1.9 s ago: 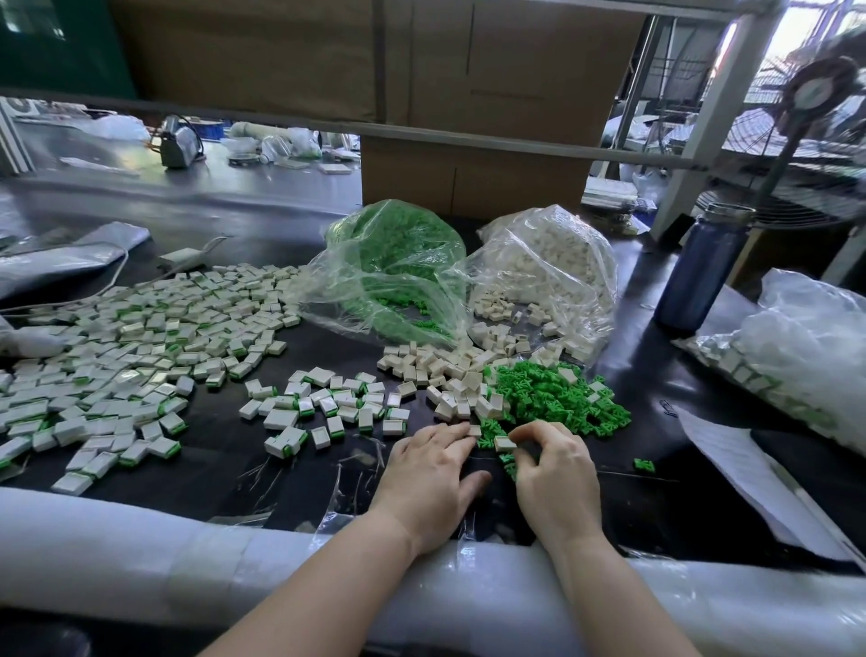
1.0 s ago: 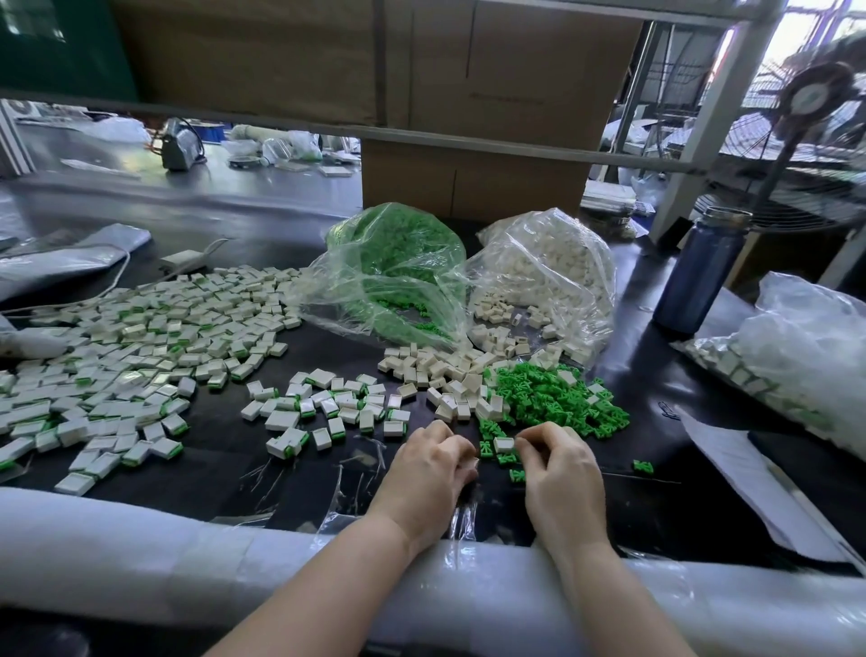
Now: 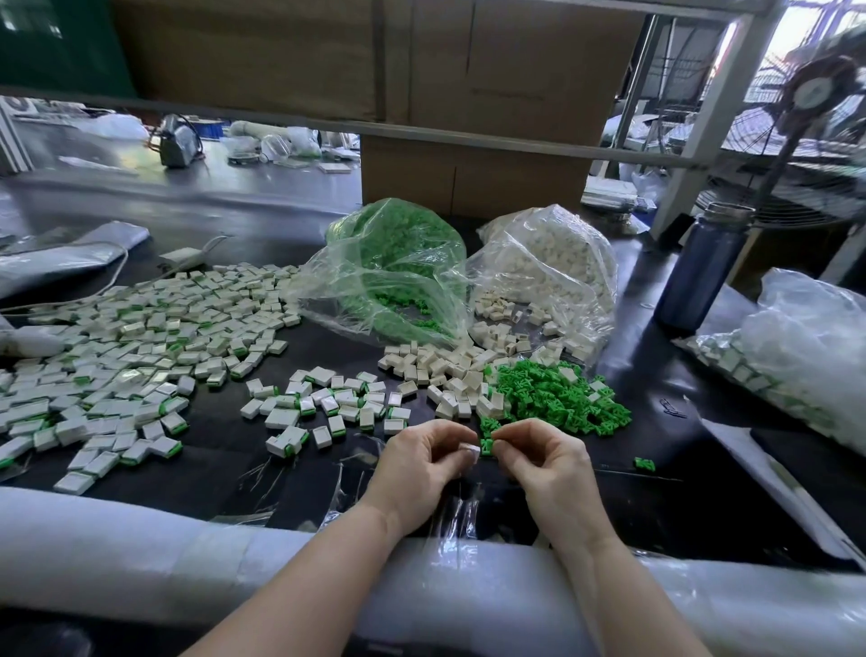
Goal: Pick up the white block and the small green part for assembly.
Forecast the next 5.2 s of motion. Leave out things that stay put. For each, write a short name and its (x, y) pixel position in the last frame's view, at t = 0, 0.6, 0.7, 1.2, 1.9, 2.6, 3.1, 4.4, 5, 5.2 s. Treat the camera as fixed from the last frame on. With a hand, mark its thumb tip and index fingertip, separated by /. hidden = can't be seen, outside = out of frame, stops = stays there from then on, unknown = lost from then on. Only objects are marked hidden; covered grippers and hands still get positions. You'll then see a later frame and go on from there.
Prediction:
small white plastic block: (468, 450) (474, 454) (476, 456) (476, 462) (476, 443) (480, 463) stops
left hand: (475, 452)/(483, 440) (478, 451)/(481, 448) (478, 452)/(481, 448) (474, 452)/(484, 453) (478, 443)/(481, 442) (482, 456)/(489, 454) (479, 449)/(487, 449) (483, 457)/(494, 455) (485, 475)/(502, 468) (483, 476)/(502, 467)
right hand: (489, 445)/(487, 442) (481, 454)/(487, 456) (475, 456)/(482, 461) (477, 464)/(488, 451) (487, 451)/(485, 447) (486, 458)/(485, 461) (485, 454)/(484, 456) (478, 446)/(460, 465) (474, 464)/(467, 475) (474, 465)/(468, 473)

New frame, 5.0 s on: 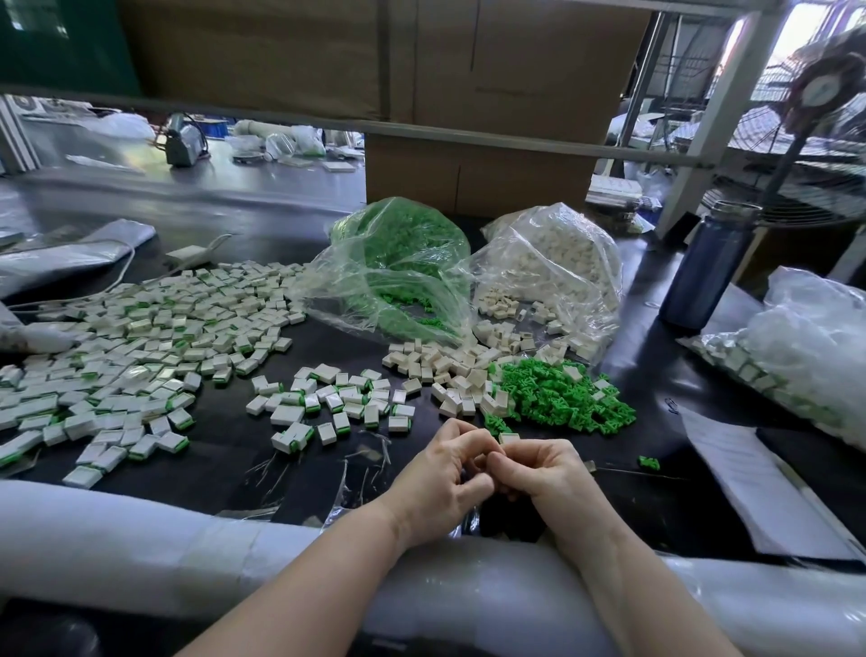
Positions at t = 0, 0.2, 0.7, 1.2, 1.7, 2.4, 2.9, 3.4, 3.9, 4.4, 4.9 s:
left hand: (489, 472)/(506, 465) (487, 473)/(506, 464) (490, 448)/(493, 448) (484, 452)/(493, 437) (492, 460)/(493, 448) (495, 468)/(491, 453) (495, 468)/(493, 453) (495, 464)/(487, 453) (497, 465)/(492, 458) (500, 468)/(490, 458) (486, 453)/(478, 445)
right hand: (478, 461)/(471, 472) (478, 462)/(472, 470) (493, 432)/(483, 433) (481, 457)/(481, 453) (485, 453)/(483, 455) (485, 457)/(481, 459) (488, 452)/(483, 457) (483, 456)/(481, 460) (486, 461)/(484, 465) (488, 457)/(481, 458) (497, 446)/(491, 447)

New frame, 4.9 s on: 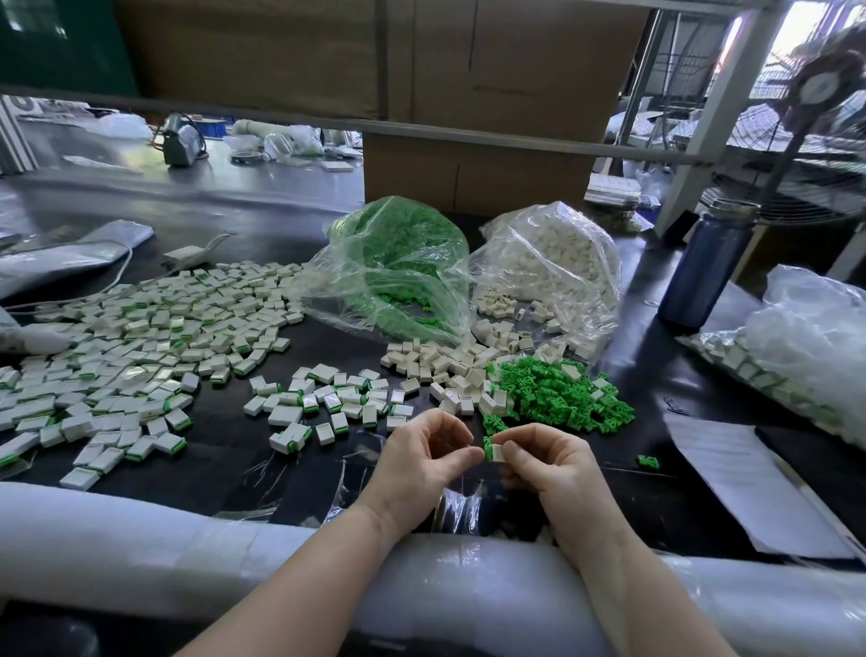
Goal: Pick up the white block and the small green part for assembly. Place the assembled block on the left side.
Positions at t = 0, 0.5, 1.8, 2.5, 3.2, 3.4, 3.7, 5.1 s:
small white plastic block: (497, 454) (491, 458) (397, 402) stops
small green plastic clip: (489, 452) (486, 451) (388, 406) stops
small white plastic block: hidden hidden hidden hidden hidden (461, 449) (470, 447) (482, 462)
small green plastic clip: hidden hidden (522, 471) (522, 471) (515, 464) (515, 463) (508, 445) (490, 454)
left hand: (484, 453)/(476, 445) (484, 453)/(481, 462) (467, 438)/(453, 384) (462, 438)/(471, 394) (475, 450)/(465, 433) (478, 448)/(473, 441) (483, 457)/(486, 441) (483, 459)/(490, 455)
right hand: (496, 446)/(489, 447) (490, 450)/(485, 449) (535, 452)/(521, 440) (545, 478)/(516, 447) (512, 460)/(513, 456) (511, 459)/(513, 459) (504, 448)/(497, 436) (489, 463)/(491, 455)

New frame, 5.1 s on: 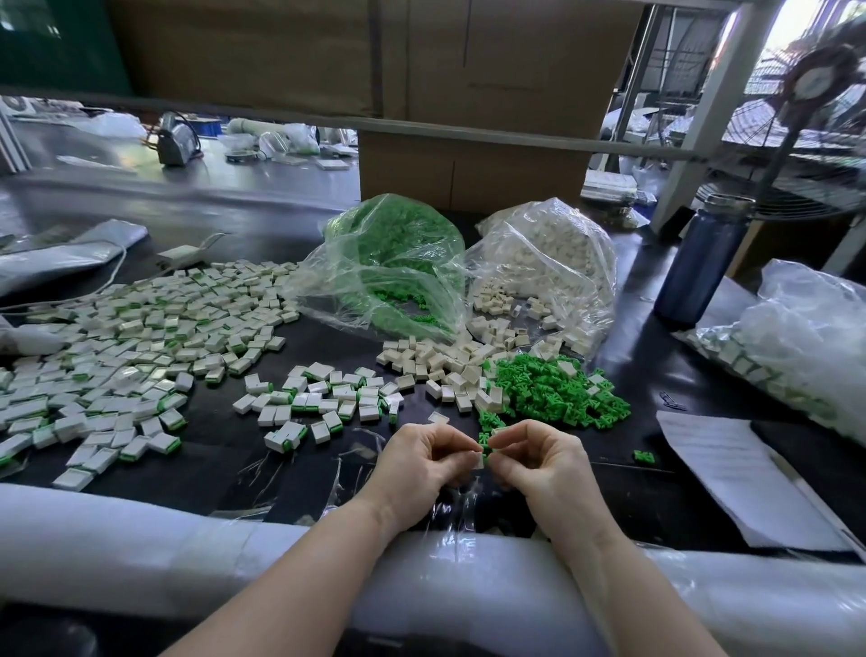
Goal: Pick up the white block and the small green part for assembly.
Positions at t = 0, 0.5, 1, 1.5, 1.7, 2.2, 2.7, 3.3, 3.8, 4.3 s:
right hand: (485, 460)/(487, 452) (482, 478)/(488, 465) (487, 450)/(485, 451) (481, 461)/(483, 473) (482, 457)/(484, 468) (485, 452)/(485, 451) (482, 462)/(485, 470) (483, 463)/(484, 472) (481, 451)/(486, 460) (490, 439)/(481, 440)

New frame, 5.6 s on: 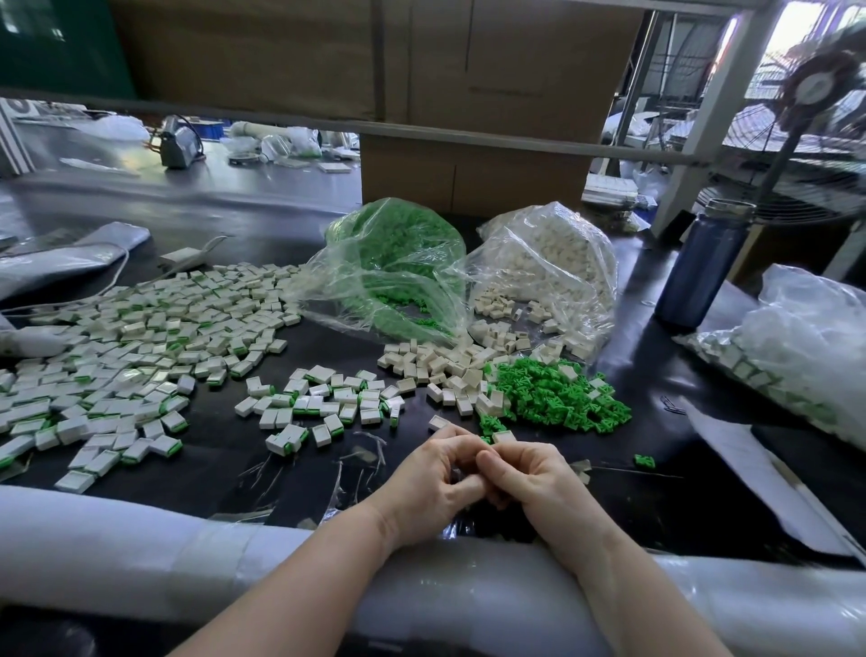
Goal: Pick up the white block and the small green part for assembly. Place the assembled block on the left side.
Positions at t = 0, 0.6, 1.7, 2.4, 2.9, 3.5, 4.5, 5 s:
small white plastic block: hidden hidden (478, 452) (463, 447) (382, 418) (376, 422) stops
small green plastic clip: hidden hidden (482, 449) (468, 444) (385, 415) hidden hidden hidden
small white plastic block: (440, 423) (440, 423) (440, 423) (440, 423) (440, 423) hidden (465, 455) (465, 443)
left hand: (491, 473)/(507, 466) (487, 474)/(500, 466) (484, 448)/(492, 444) (466, 443)/(476, 422) (427, 435)/(410, 397) (444, 441)/(456, 398) (468, 443)/(477, 428) (464, 444)/(476, 422)
right hand: (472, 457)/(461, 477) (472, 462)/(464, 480) (487, 440)/(477, 436) (493, 438)/(493, 447) (518, 436)/(517, 444) (523, 446)/(494, 417) (508, 438)/(496, 433) (490, 455)/(493, 456)

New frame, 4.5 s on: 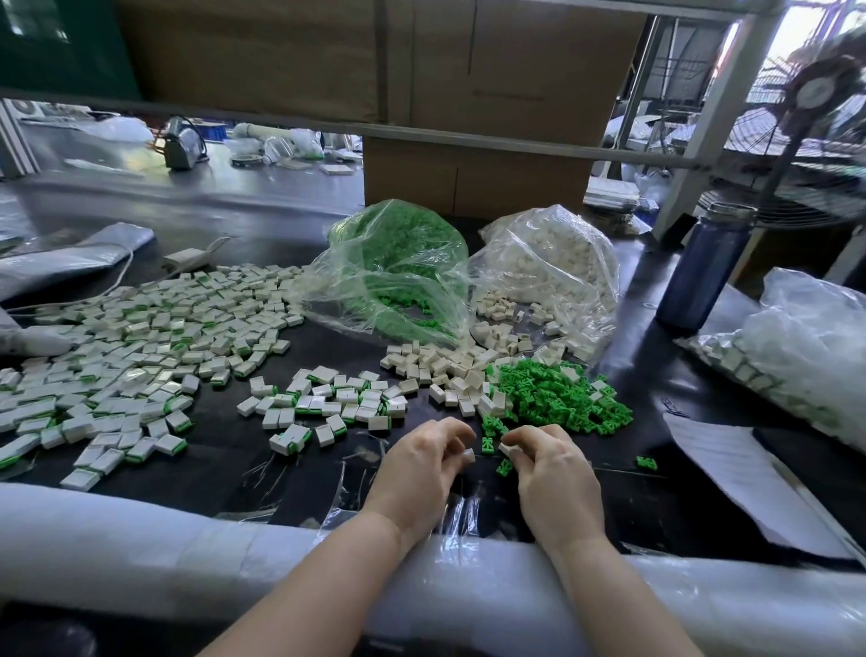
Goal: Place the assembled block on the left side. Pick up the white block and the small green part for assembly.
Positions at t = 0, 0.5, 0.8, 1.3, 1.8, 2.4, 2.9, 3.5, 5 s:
small white plastic block: (467, 455) (468, 444) (466, 447) (473, 450) (478, 456) (479, 474) (480, 465) (483, 431) (484, 439)
small green plastic clip: (505, 467) (499, 460) (499, 447) (485, 448) (487, 449) (486, 469) (487, 458) (488, 425) (489, 435)
left hand: (470, 443)/(479, 429) (466, 444)/(478, 423) (473, 451)/(482, 436) (478, 445)/(479, 445) (480, 450)/(483, 448) (479, 464)/(491, 463) (479, 456)/(490, 454) (482, 428)/(490, 426) (485, 437)/(487, 427)
right hand: (510, 439)/(498, 434) (492, 456)/(495, 456) (495, 449)/(498, 444) (484, 456)/(486, 456) (486, 458)/(485, 448) (482, 480)/(491, 471) (480, 468)/(488, 459) (489, 429)/(489, 442) (493, 433)/(490, 436)

